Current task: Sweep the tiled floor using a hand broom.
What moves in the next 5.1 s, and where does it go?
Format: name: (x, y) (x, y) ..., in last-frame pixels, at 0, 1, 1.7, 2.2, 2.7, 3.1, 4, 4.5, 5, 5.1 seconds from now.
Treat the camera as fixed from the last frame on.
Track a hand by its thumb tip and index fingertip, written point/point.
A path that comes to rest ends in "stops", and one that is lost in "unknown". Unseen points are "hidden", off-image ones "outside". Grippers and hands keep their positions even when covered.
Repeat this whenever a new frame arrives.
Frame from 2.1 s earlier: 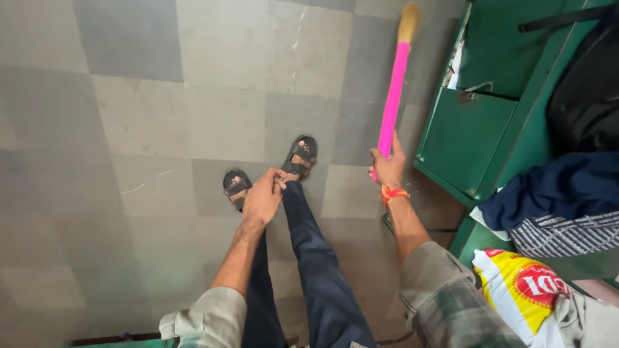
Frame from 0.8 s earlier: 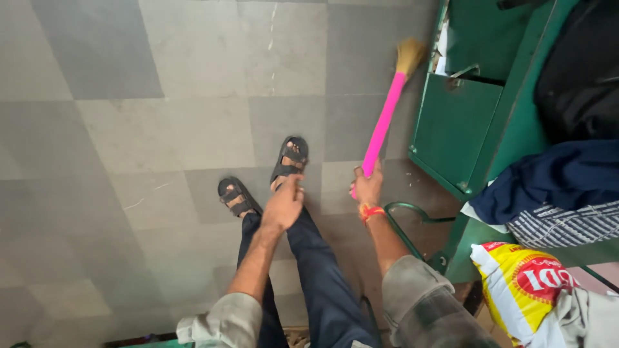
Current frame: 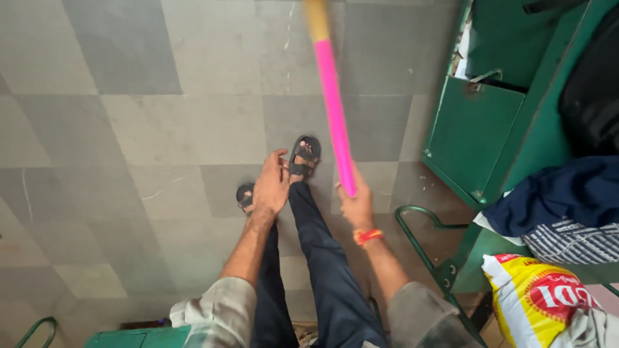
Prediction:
pink-handled grass broom: (331, 85) (197, 99) (346, 101) (287, 103) (392, 160) (354, 111) (361, 89) (267, 91) (371, 47) (342, 52)
left hand: (285, 169)/(282, 152) (221, 184)/(221, 170) (259, 166)/(262, 151) (249, 159)/(253, 147) (260, 152)/(266, 140) (222, 156)/(230, 143) (261, 162)/(264, 148) (274, 130)/(276, 116) (307, 118)/(308, 102) (302, 121)/(303, 105)
right hand: (339, 184)/(350, 158) (255, 174)/(251, 145) (335, 190)/(350, 164) (286, 202)/(299, 173) (347, 192)/(368, 185) (320, 193)/(346, 172) (342, 171)/(350, 162) (306, 181)/(313, 158) (372, 145)/(386, 120) (353, 154)/(367, 126)

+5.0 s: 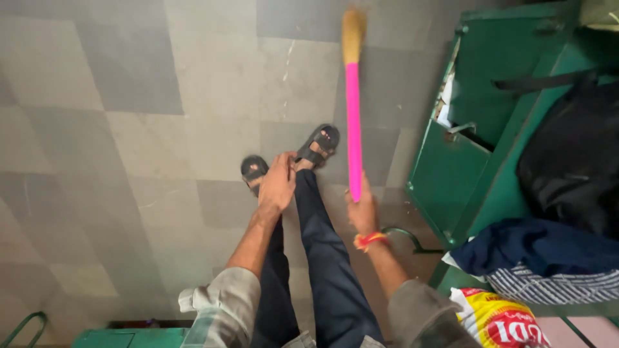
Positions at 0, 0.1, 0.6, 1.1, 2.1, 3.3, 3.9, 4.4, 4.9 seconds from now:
pink-handled grass broom: (353, 104) (327, 106) (315, 102) (334, 100) (324, 70) (263, 21) outside (222, 21) (331, 13)
left hand: (290, 168)/(292, 153) (286, 170)/(287, 156) (278, 160)/(281, 146) (289, 161)/(291, 146) (271, 107)/(276, 88) (241, 67)/(243, 50) (237, 58)/(238, 45) (262, 100)/(265, 99) (324, 77)/(320, 75)
right hand: (349, 191)/(363, 168) (331, 197)/(345, 172) (329, 192)/(337, 167) (333, 188)/(347, 164) (305, 162)/(325, 140) (291, 124)/(297, 91) (330, 78)/(350, 49) (259, 126)/(266, 90) (308, 87)/(326, 77)

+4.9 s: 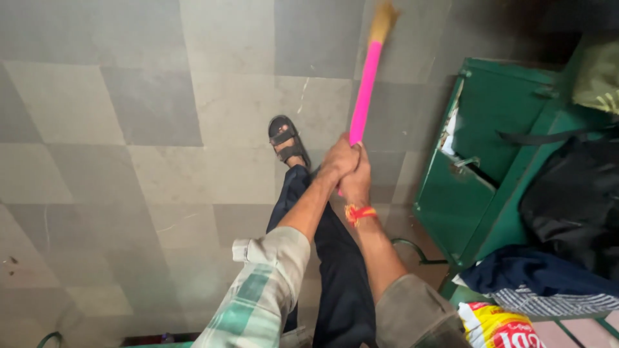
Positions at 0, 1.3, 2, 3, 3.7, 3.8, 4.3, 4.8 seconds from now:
pink-handled grass broom: (366, 89) (392, 33) (231, 59) (301, 15) (527, 4) outside outside outside
left hand: (358, 140)/(352, 134) (263, 137)/(258, 120) (276, 126)/(271, 110) (314, 75)/(311, 60) (345, 47)/(340, 34) (342, 48)/(339, 36) (354, 41)/(349, 29) (323, 56)/(321, 45)
right hand: (346, 151)/(359, 139) (373, 118)/(392, 91) (297, 139)/(287, 99) (350, 117)/(354, 79) (486, 36)/(487, 37) (493, 23)/(497, 24) (414, 105)/(430, 76) (362, 99)/(364, 101)

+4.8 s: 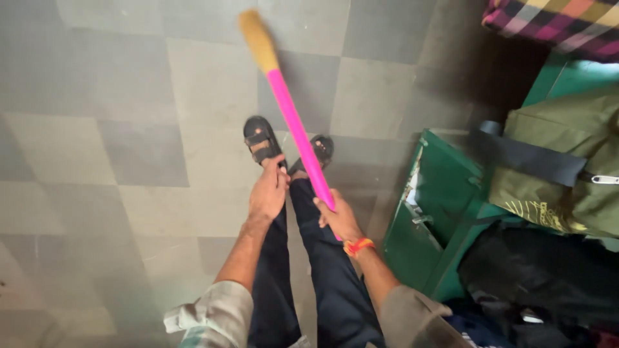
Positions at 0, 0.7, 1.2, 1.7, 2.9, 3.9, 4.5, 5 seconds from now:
pink-handled grass broom: (290, 116) (245, 120) (319, 107) (255, 117) (307, 56) outside outside outside
left hand: (283, 172)/(283, 158) (226, 176)/(229, 162) (223, 170)/(227, 159) (229, 163)/(231, 151) (253, 118)/(255, 107) (312, 60)/(311, 49) (321, 52)/(318, 45) (306, 39)/(304, 28)
right hand: (317, 201)/(320, 198) (267, 201)/(277, 200) (307, 190)/(315, 178) (269, 204)/(279, 180) (306, 168)/(321, 135) (382, 111)/(398, 82) (377, 79)/(394, 39) (430, 53)/(447, 32)

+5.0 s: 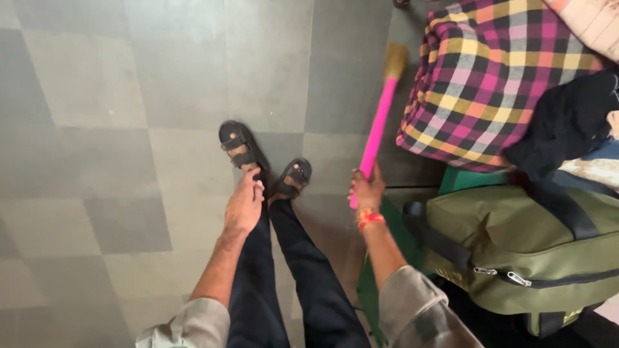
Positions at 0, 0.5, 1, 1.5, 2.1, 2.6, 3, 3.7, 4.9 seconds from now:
pink-handled grass broom: (380, 120) (334, 75) outside outside outside outside outside outside outside
left hand: (259, 183)/(258, 170) (244, 145)/(245, 133) (229, 98)/(230, 87) (277, 62)/(277, 53) outside outside outside outside outside
right hand: (356, 173)/(369, 155) (330, 156)/(343, 129) (379, 40)/(393, 28) (391, 56)/(396, 45) (386, 21)/outside (379, 43)/(398, 20) (355, 69)/(359, 22) outside outside

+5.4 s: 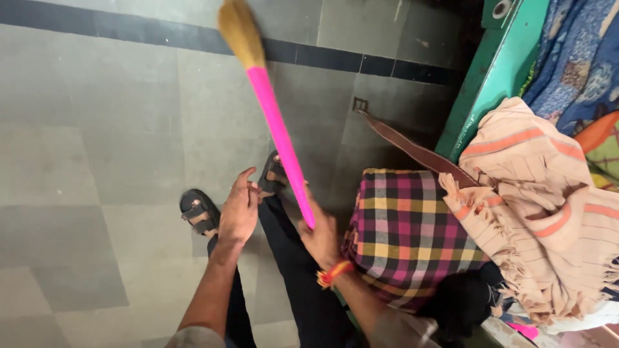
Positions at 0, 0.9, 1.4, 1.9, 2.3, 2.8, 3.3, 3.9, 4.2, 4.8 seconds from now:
pink-handled grass broom: (272, 111) (328, 109) (344, 130) (412, 125) (373, 88) (302, 108) (276, 99) (286, 113) (252, 115) (188, 139)
left hand: (252, 188)/(251, 169) (242, 187)/(243, 173) (235, 175)/(235, 161) (228, 189)/(229, 175) (243, 178)/(243, 163) (227, 201)/(227, 182) (226, 205)/(226, 189) (290, 207)/(292, 201) (287, 212)/(288, 205) (217, 247)/(234, 238)
right hand: (308, 221)/(311, 182) (303, 196)/(321, 166) (315, 180)/(330, 162) (378, 125)/(379, 125) (345, 146)/(360, 125) (312, 224)/(324, 186) (295, 204)/(303, 165) (296, 211)/(303, 185) (277, 217)/(278, 189) (252, 253)/(252, 221)

